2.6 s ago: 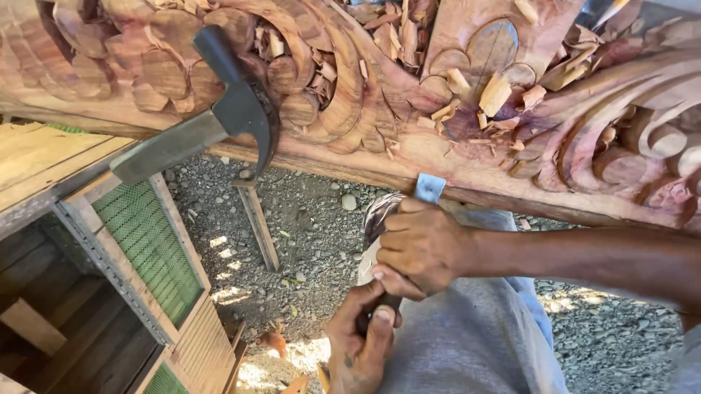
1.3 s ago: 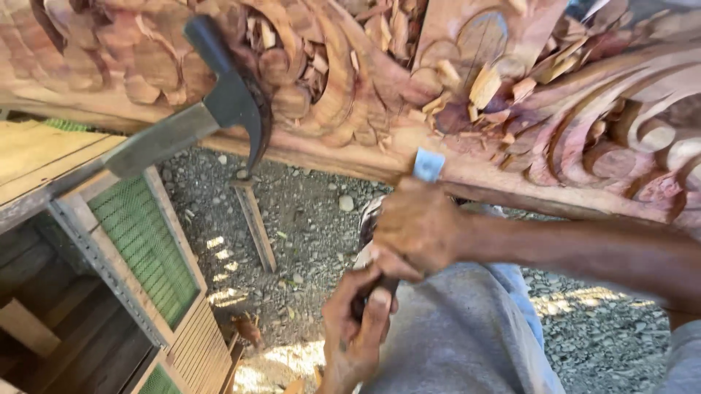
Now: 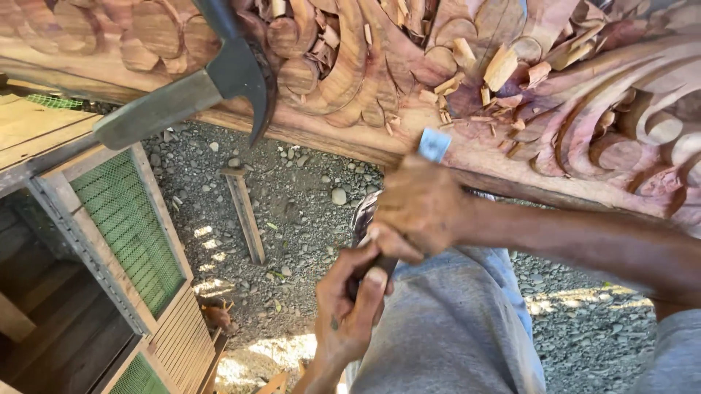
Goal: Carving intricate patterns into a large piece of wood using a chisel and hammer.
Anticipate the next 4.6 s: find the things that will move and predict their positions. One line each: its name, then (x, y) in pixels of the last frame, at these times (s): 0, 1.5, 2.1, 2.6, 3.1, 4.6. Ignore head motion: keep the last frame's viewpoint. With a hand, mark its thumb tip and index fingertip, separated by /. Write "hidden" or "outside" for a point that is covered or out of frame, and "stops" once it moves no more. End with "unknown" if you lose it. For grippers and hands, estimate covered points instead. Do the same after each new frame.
flat chisel with dark brown handle: (402, 213) (389, 193) (398, 223) (405, 217) (511, 293) outside
left hand: (375, 278)/(380, 249) (363, 245)/(369, 223) (380, 279)/(384, 249) (384, 267)/(388, 243) (413, 277)/(428, 247) (539, 209)/(532, 125)
right hand: (379, 226)/(404, 227) (366, 208)/(390, 209) (381, 230)/(408, 233) (381, 226)/(410, 228) (510, 270)/(511, 271) outside

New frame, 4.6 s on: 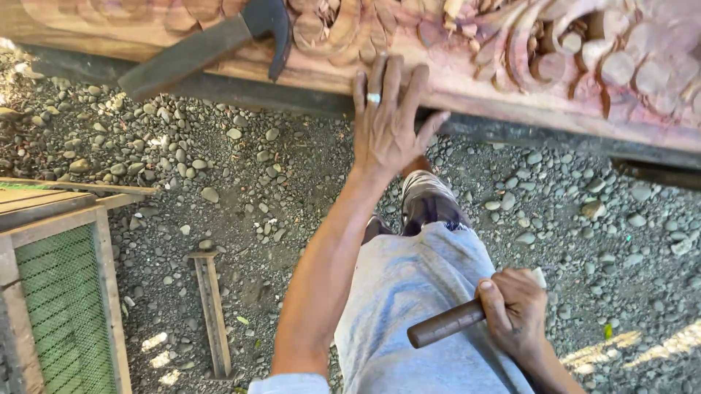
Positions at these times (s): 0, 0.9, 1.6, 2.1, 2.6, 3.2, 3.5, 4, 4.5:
flat chisel with dark brown handle: (480, 308) (531, 173) (501, 147) (369, 162) stops
left hand: (444, 115)/(418, 63) (432, 134)/(403, 97) (409, 148)/(388, 119) (368, 184)/(367, 179) (364, 190)/(365, 188) (365, 186)/(367, 187) (365, 187)/(367, 191) (369, 198)/(368, 197) (367, 195)/(368, 195)
right hand: (486, 279)/(486, 299) (545, 141)/(541, 170) (489, 126)/(503, 146) (359, 181)/(376, 166) (361, 178)/(369, 164) (365, 174)/(373, 161) (362, 169)/(372, 159) (362, 175)/(371, 161) (355, 169)/(372, 161)

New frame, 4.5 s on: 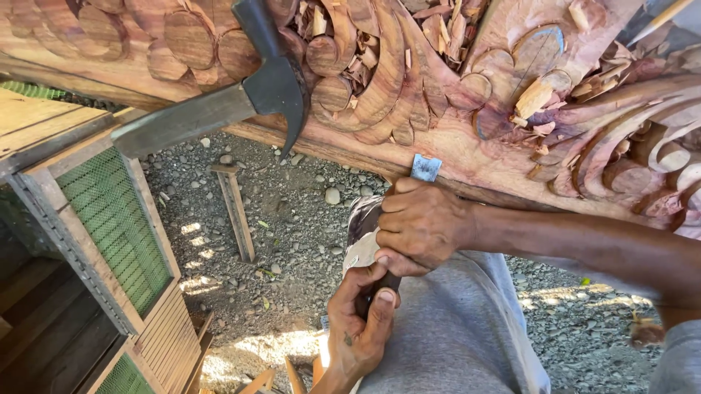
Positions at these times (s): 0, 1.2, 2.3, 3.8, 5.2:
flat chisel with dark brown handle: (399, 238) (401, 231) (400, 236) (433, 239) (395, 254)
left hand: (386, 294)/(387, 271) (379, 306)/(372, 264) (373, 295)/(373, 272) (421, 315)/(402, 336) (385, 308)/(391, 276)
right hand: (379, 257)/(406, 244) (384, 246)/(403, 241) (381, 239)/(391, 238) (406, 260)/(410, 243) (375, 280)/(399, 256)

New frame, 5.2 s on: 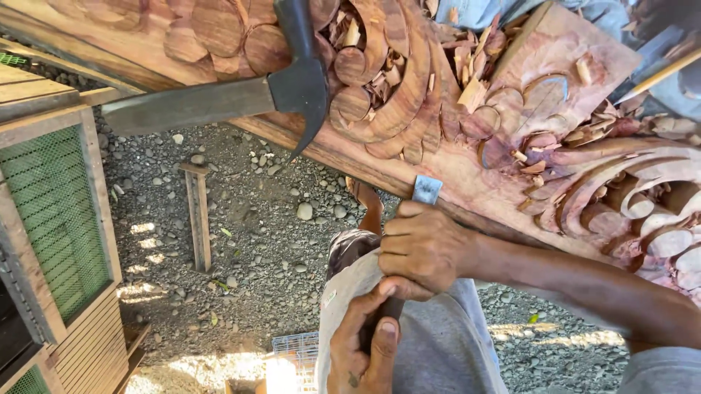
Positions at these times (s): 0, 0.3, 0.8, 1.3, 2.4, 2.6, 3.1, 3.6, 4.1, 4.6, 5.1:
flat chisel with dark brown handle: (401, 264) (399, 258) (402, 250) (400, 248) (422, 267) (410, 260) (415, 250) (417, 245) stops
left hand: (388, 321)/(390, 287) (385, 319)/(385, 287) (387, 306)/(387, 282) (386, 299)/(388, 276) (416, 327)/(398, 322) (405, 325)/(401, 284) (407, 311)/(403, 284) (410, 307)/(407, 278) (412, 302)/(408, 275) (411, 312)/(414, 291) (410, 305)/(413, 282)
right hand: (382, 290)/(406, 266) (377, 289)/(405, 267) (381, 265)/(407, 257) (387, 262)/(405, 255) (403, 278)/(420, 269) (391, 275)/(409, 268) (392, 268)/(406, 265) (398, 262)/(416, 258) (403, 262)/(415, 255) (391, 275)/(420, 266) (390, 264)/(418, 261)

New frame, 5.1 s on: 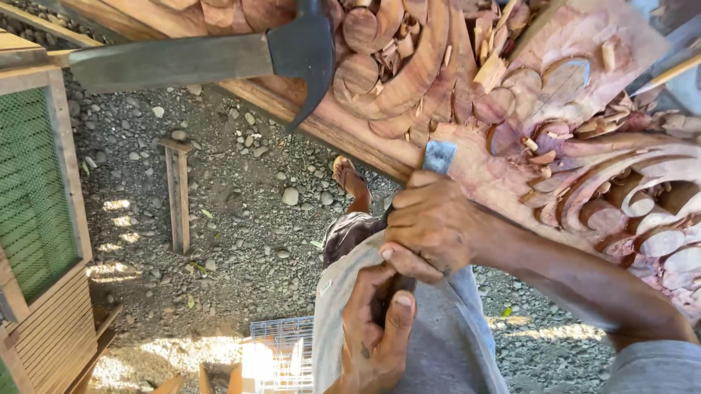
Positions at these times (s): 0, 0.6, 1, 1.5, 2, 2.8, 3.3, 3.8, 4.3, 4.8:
flat chisel with dark brown handle: (413, 230) (407, 252) (404, 231) (403, 233) (402, 239) (394, 238) (391, 239) (403, 229) (410, 221) (412, 216)
left hand: (403, 295)/(406, 271) (400, 308)/(398, 281) (391, 291)/(391, 271) (386, 299)/(384, 273) (385, 302)/(378, 278) (373, 295)/(368, 274) (371, 292)/(369, 269) (381, 287)/(378, 271) (387, 280)/(381, 259) (384, 270)/(380, 255)
right hand: (385, 250)/(415, 249) (388, 277)/(401, 256) (377, 247)/(404, 242) (376, 258)/(402, 253) (374, 267)/(406, 257) (368, 252)/(398, 246) (365, 254)/(397, 250) (378, 242)/(409, 241) (387, 233)/(415, 233) (388, 222)/(416, 226)

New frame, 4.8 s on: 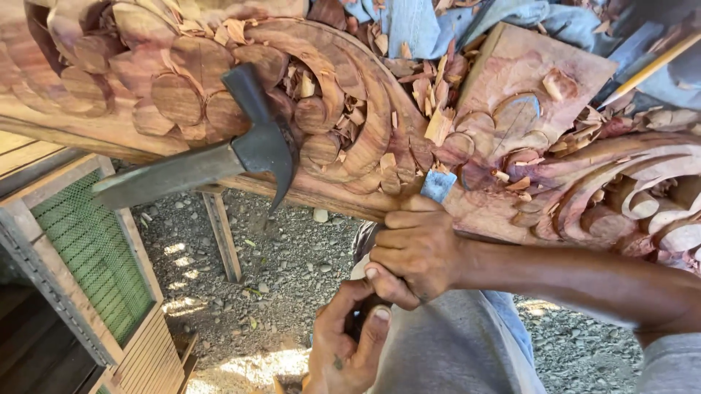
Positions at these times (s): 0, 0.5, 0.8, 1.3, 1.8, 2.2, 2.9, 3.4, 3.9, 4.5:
flat chisel with dark brown handle: (400, 252) (385, 279) (392, 269) (393, 272) (401, 257) (396, 263) (468, 331) (506, 356) (501, 349) (504, 344)
left hand: (379, 306)/(377, 288) (371, 335)/(375, 310) (378, 318)/(375, 298) (379, 318)/(383, 298) (381, 315)/(378, 293) (378, 319)/(376, 296) (392, 291)/(394, 250) (435, 252)/(444, 203) (455, 253)/(461, 194) (446, 247)/(455, 196)
right hand: (374, 265)/(402, 264) (360, 304)/(389, 289) (367, 288)/(395, 282) (368, 284)/(398, 283) (372, 273)/(395, 273) (370, 282)/(395, 280) (454, 317)/(460, 319) (518, 333)/(508, 345) (510, 325)/(503, 338) (515, 320)/(504, 334)

